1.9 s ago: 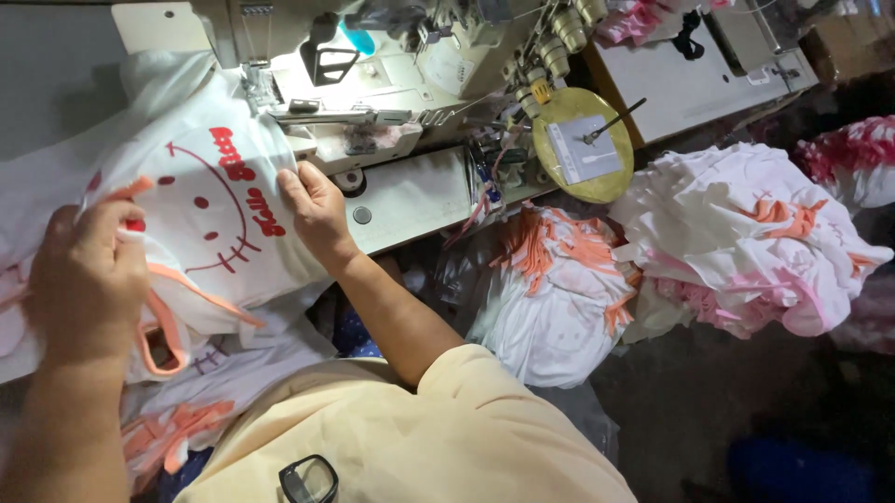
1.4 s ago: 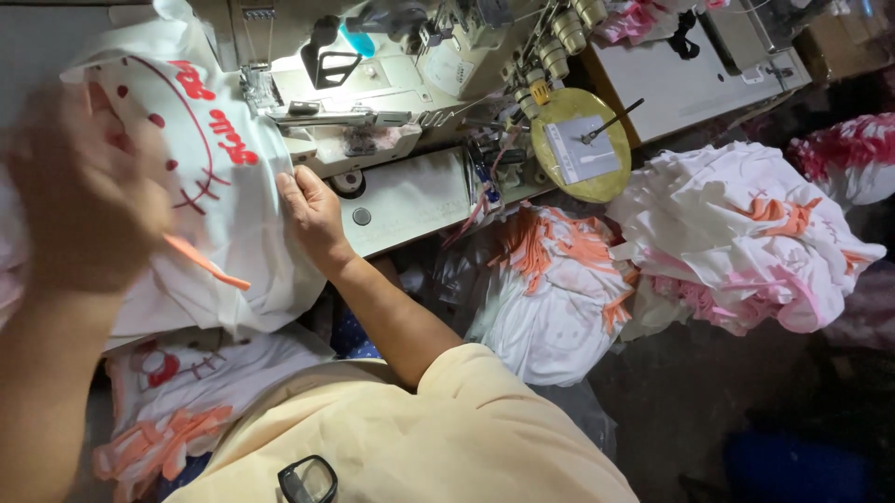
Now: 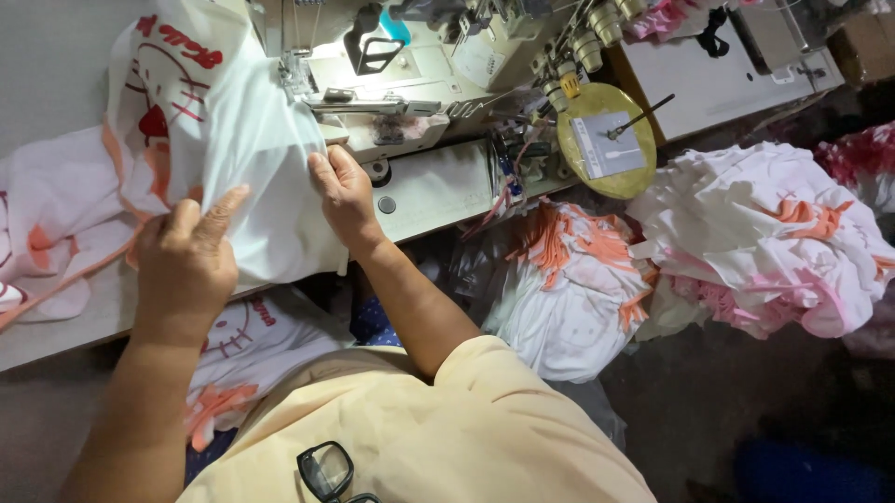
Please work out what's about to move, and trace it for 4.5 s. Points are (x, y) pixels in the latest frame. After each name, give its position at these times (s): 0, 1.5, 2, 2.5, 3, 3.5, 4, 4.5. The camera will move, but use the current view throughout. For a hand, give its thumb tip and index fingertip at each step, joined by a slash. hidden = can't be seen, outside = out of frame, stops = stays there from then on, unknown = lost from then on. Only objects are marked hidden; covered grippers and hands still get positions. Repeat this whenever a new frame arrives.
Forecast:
white Hello Kitty top with orange trim: (217, 147) hidden hidden hidden (121, 56) stops
white Hello Kitty top with orange trim: (252, 356) (252, 356) (209, 356) (193, 348) (218, 233) (249, 217) (260, 226) (206, 203)
right hand: (314, 155)/(329, 182) (306, 288)/(315, 296) (270, 352)/(257, 348) (291, 316)/(299, 315) (289, 125)/(281, 119) (320, 143)/(323, 131) (308, 147)/(302, 163) (319, 148)/(308, 163)

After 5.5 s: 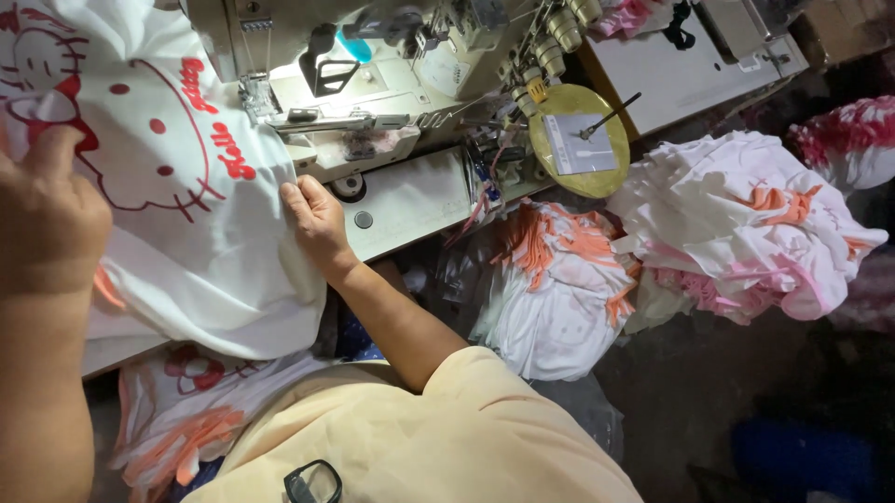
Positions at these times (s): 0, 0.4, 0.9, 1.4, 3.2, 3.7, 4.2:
white Hello Kitty top with orange trim: (175, 175) (154, 168) (160, 165) (165, 159) hidden hidden hidden
white Hello Kitty top with orange trim: (203, 398) (203, 398) (203, 398) (203, 398) (203, 398) (120, 424) (124, 358)
left hand: (68, 178)/(89, 153) (201, 337)/(198, 337) (225, 293)/(236, 281) (228, 288)/(253, 247) unknown
right hand: (286, 186)/(293, 209) (282, 176)/(288, 202) (288, 177)/(282, 194) (286, 182)/(283, 196) (272, 331)/(270, 337) (247, 381)/(234, 372) (278, 259)/(278, 258)

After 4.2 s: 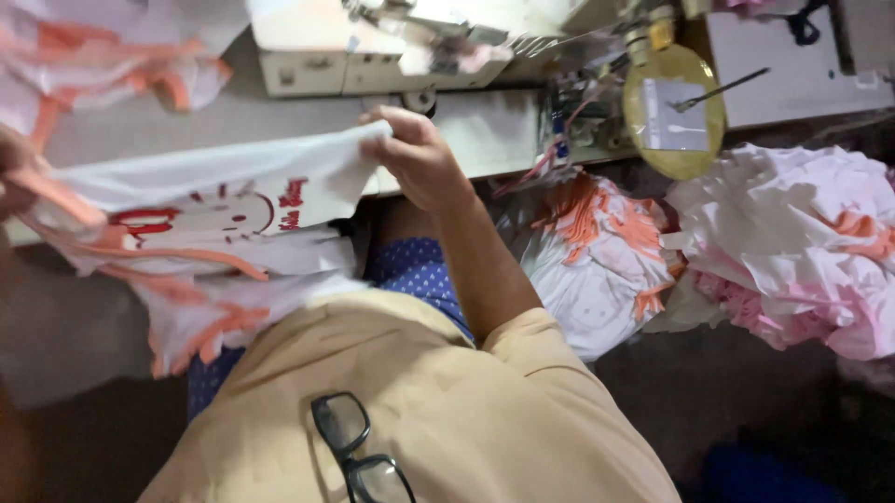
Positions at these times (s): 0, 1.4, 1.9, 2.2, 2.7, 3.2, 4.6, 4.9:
white Hello Kitty top with orange trim: (210, 210) (288, 108) (345, 74) (291, 74) (293, 24) (250, 46) (265, 16) (252, 2)
left hand: (90, 116)/(96, 123) (350, 77)/(348, 30) (296, 120)/(296, 95) (160, 130)/(189, 119) (199, 15)/(213, 12) (292, 191)/(300, 170) (214, 78)/(269, 48) (340, 109)/(361, 55)
right hand: (341, 164)/(339, 164) (362, 99)/(351, 111) (368, 77)/(375, 110) (365, 79)/(379, 115) (358, 86)/(369, 118) (357, 80)/(355, 107) (363, 79)/(363, 106) (363, 79)/(365, 107)

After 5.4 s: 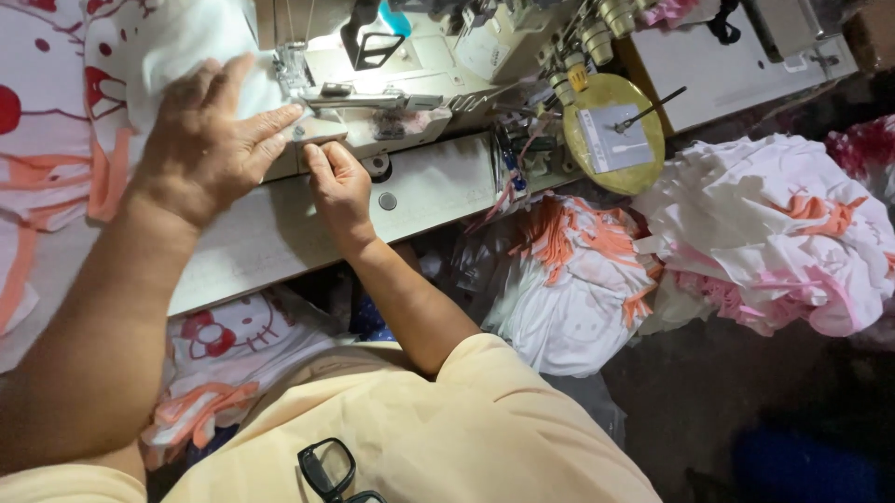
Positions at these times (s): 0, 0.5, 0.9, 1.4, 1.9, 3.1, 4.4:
white Hello Kitty top with orange trim: (175, 77) hidden hidden hidden (152, 31) stops
white Hello Kitty top with orange trim: (235, 356) (235, 356) (234, 346) (194, 270) (267, 220) (274, 209) (205, 148)
left hand: (285, 132)/(296, 108) (123, 306)/(140, 268) (201, 356)/(200, 360) (16, 268)/outside (283, 126)/(284, 97) (319, 136)/(301, 91) (210, 308)/(201, 308)
right hand: (311, 147)/(324, 179) (309, 306)/(316, 313) (263, 359)/(266, 325) (322, 189)/(304, 184) (318, 148)/(327, 123) (328, 144)/(318, 164) (319, 146)/(329, 173)

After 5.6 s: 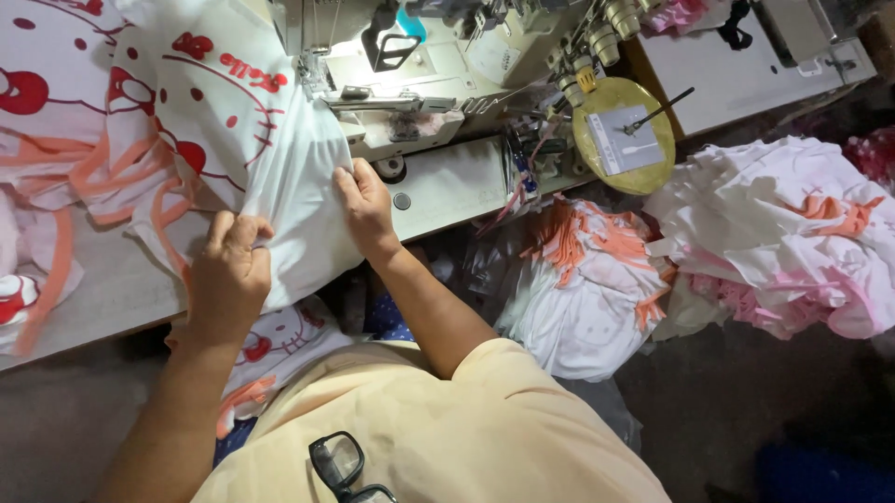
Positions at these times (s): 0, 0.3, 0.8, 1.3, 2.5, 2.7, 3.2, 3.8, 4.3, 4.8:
white Hello Kitty top with orange trim: (245, 154) (239, 146) (242, 136) (220, 110) hidden hidden hidden (180, 44) stops
white Hello Kitty top with orange trim: (277, 352) (277, 352) (277, 352) (277, 352) (239, 347) (243, 350) (209, 249) (281, 212) (256, 206) (273, 178)
left hand: (249, 253)/(264, 240) (249, 230)/(264, 212) (193, 135)/(212, 119) (337, 172)/(336, 138) (250, 375)/(245, 382) (237, 359)/(238, 361) (105, 247)/(102, 230) (289, 114)/(303, 110) (314, 135)/(314, 120) (314, 154)/(300, 130)
right hand: (344, 170)/(338, 181) (340, 158)/(334, 170) (332, 157)/(337, 178) (337, 150)/(343, 177) (300, 351)/(283, 353) (283, 367)/(265, 345) (329, 168)/(326, 161) (345, 149)/(338, 142) (336, 170)/(326, 183) (334, 153)/(344, 178)

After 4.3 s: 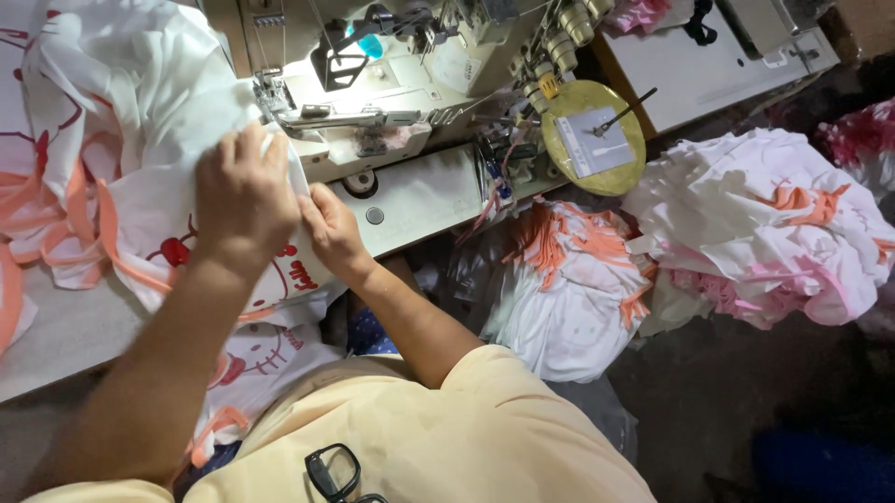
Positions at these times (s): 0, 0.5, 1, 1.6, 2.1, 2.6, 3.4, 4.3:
white Hello Kitty top with orange trim: (217, 245) (229, 218) (216, 209) (198, 170) (189, 179) (202, 176) (203, 189) (157, 147)
left hand: (278, 166)/(277, 150) (279, 184)/(262, 163) (129, 233)/(155, 215) (246, 282)/(242, 286) (236, 289)/(242, 278) (209, 270)/(243, 214) (202, 298)/(233, 249) (292, 194)/(295, 159)
right hand: (305, 195)/(297, 208) (301, 179)/(313, 203) (304, 183)/(305, 202) (299, 173)/(302, 195) (299, 170)/(313, 196) (305, 175)/(306, 195) (314, 208)/(325, 229) (303, 171)/(296, 186)

